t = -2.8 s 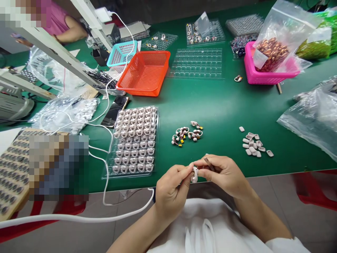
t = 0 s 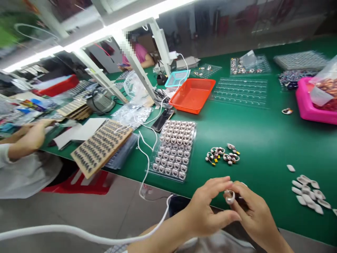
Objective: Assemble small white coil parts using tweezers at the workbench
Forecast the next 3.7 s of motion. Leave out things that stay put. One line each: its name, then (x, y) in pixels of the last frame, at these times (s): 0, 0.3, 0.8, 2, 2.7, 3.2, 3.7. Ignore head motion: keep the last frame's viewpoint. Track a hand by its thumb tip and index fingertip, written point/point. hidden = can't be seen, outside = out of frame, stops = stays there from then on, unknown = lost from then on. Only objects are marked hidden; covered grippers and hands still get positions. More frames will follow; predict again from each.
metal tweezers: hidden hidden hidden (250, 174) (261, 196) (250, 197) (253, 208)
small white ring-shaped coil part: (230, 196) (219, 188) hidden hidden hidden hidden hidden
small white ring-shaped coil part: hidden hidden hidden (236, 172) (241, 186) (235, 197) (235, 199)
left hand: (241, 222)/(235, 186) (219, 197)/(222, 195) (180, 149)/(185, 149) (232, 182)/(234, 169) (239, 191)/(241, 184) (229, 191)/(230, 188) (230, 192)/(237, 192)
right hand: (228, 197)/(226, 198) (220, 192)/(215, 184) (230, 191)/(223, 181) (246, 173)/(238, 169) (251, 191)/(244, 181) (240, 194)/(235, 197) (240, 200)/(236, 198)

